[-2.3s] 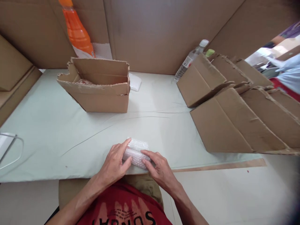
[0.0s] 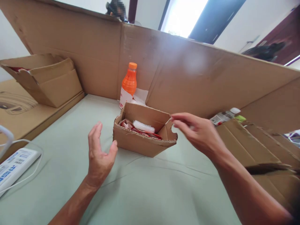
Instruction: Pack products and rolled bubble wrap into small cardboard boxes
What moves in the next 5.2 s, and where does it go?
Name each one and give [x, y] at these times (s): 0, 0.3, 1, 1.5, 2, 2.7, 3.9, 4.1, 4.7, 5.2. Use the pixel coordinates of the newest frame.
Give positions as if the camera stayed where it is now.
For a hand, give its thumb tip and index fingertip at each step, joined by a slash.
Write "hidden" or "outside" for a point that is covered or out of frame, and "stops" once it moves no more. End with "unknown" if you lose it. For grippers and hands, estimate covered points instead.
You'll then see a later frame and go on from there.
small cardboard box with red snack packets: [144, 133] [145, 133] [128, 152] [65, 105] outside outside [45, 112] stops
small cardboard box with white carton: [272, 191] [272, 191] hidden hidden hidden hidden outside outside [167, 181] [131, 159]
left hand: [113, 141]/[101, 124] [120, 139]/[116, 125] [94, 182]/[86, 162] [38, 130]/[23, 117] outside outside outside [134, 212]/[135, 187] [127, 196]/[121, 175] [111, 174]/[99, 161]
right hand: [175, 121]/[171, 120] [160, 150]/[161, 144] [138, 166]/[141, 159] [85, 119]/[92, 115] [36, 111]/[40, 98] [37, 117]/[43, 101] [293, 206]/outside [236, 208]/[249, 224] [198, 203]/[186, 206] [164, 199]/[151, 175]

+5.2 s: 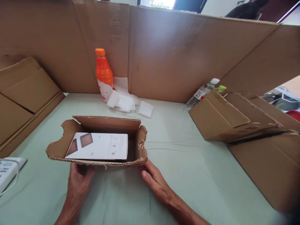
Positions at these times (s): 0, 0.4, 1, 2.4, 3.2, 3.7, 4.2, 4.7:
small cardboard box with white carton: [101, 144] [113, 122] [112, 122] [97, 116] [95, 119] stops
bubble wrap sheet: [145, 109] [145, 109] [159, 115] [159, 161] [161, 161] [164, 165] [157, 171] [144, 169]
bubble wrap sheet: [126, 103] hidden hidden [132, 101] [138, 138] stops
left hand: [95, 162]/[85, 153] [105, 137]/[95, 130] [105, 137]/[94, 129] [92, 133]/[80, 127] [103, 172]/[102, 159] [133, 169]/[137, 148] [135, 190]/[131, 165] [137, 188]/[129, 158]
right hand: [143, 173]/[135, 156] [143, 136]/[138, 131] [167, 117]/[163, 118] [137, 101]/[138, 99] [167, 155]/[164, 151] [178, 161]/[177, 163] [169, 161]/[169, 164] [154, 144]/[155, 147]

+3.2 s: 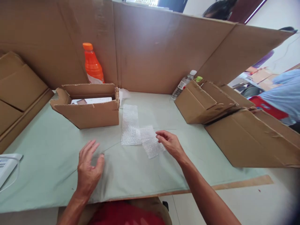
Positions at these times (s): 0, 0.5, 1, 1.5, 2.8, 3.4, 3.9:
bubble wrap sheet: [151, 142] [153, 144] [147, 146] [137, 149] [130, 125] [134, 138] [133, 139]
bubble wrap sheet: [130, 125] [130, 125] [130, 125] [130, 125] [130, 123] [133, 135] [133, 137]
left hand: [102, 153]/[100, 143] [128, 151]/[130, 133] [130, 163]/[126, 147] [131, 160]/[124, 142] [123, 132]/[118, 129] [125, 151]/[127, 138] [127, 157]/[132, 146]
right hand: [155, 136]/[153, 134] [164, 138]/[163, 139] [154, 134]/[156, 138] [143, 125]/[145, 130] [138, 146]/[134, 141] [145, 152]/[141, 148] [141, 153]/[135, 150]

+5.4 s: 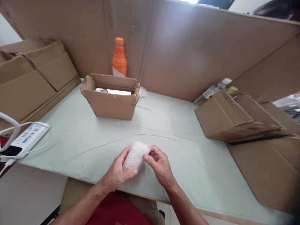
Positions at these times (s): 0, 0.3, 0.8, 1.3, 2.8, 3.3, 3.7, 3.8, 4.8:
small cardboard box with white carton: [112, 99] [112, 99] [112, 99] [112, 99] [112, 99] [112, 99] [112, 99] [112, 99] [112, 110]
white product carton: [113, 92] [113, 92] [113, 92] [113, 92] [112, 95] [109, 94] [109, 93] [109, 93] [77, 82]
bubble wrap sheet: [136, 156] [138, 162] [134, 158] [158, 118] [137, 91] [132, 94] [128, 97] [128, 97] [134, 103]
bubble wrap sheet: [136, 156] [138, 162] [133, 157] [157, 117] [137, 91] [132, 94] [128, 97] [128, 97] [134, 103]
left hand: [137, 168]/[137, 148] [131, 171]/[141, 154] [127, 170]/[134, 148] [110, 95]/[114, 85] [115, 97]/[121, 99] [115, 97]/[120, 99] [115, 96]/[121, 98] [115, 94]/[121, 96] [103, 147]/[93, 134]
right hand: [143, 155]/[144, 155] [144, 163]/[142, 150] [139, 157]/[144, 159] [159, 116]/[160, 116] [141, 89]/[142, 88] [128, 94]/[135, 94] [127, 97]/[129, 99] [127, 95]/[130, 101] [130, 120]/[134, 112]

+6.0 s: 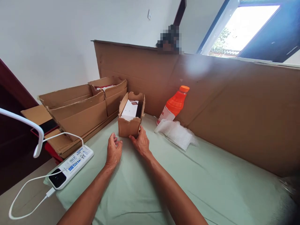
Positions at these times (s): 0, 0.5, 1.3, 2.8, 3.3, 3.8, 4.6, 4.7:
small cardboard box with white carton: [131, 116] [123, 106] [133, 115] stops
small cardboard box with red snack packets: hidden hidden hidden outside [198, 186] [201, 186] [196, 187] [194, 186]
bubble wrap strip: [178, 134] [178, 134] [178, 134] [178, 134] [178, 134] [191, 139] [261, 185] [272, 204]
left hand: [120, 140]/[115, 132] [121, 144]/[117, 133] [139, 178]/[137, 165] outside [156, 190]/[149, 177] [154, 189]/[151, 182] [158, 191]/[151, 178] [158, 191]/[151, 177]
right hand: [131, 136]/[139, 126] [122, 127]/[129, 121] outside outside unknown

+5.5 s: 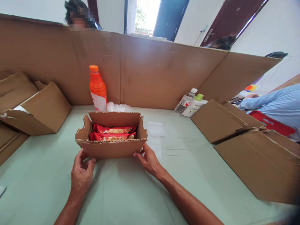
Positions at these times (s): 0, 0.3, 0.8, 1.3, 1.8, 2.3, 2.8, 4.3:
bubble wrap strip: [155, 137] [155, 137] [155, 137] [149, 162] outside outside outside outside
left hand: [95, 157]/[86, 148] [99, 159]/[89, 147] [98, 159]/[88, 147] [90, 166]/[80, 154] [137, 223]/[150, 216] [141, 219]/[147, 220] [143, 209]/[147, 188] [138, 201]/[138, 186]
right hand: [134, 152]/[134, 140] [150, 146]/[145, 141] [157, 135]/[153, 128] [159, 170]/[154, 170] [156, 193]/[148, 192] [174, 209]/[166, 198] [160, 221]/[152, 213] outside/[155, 211]

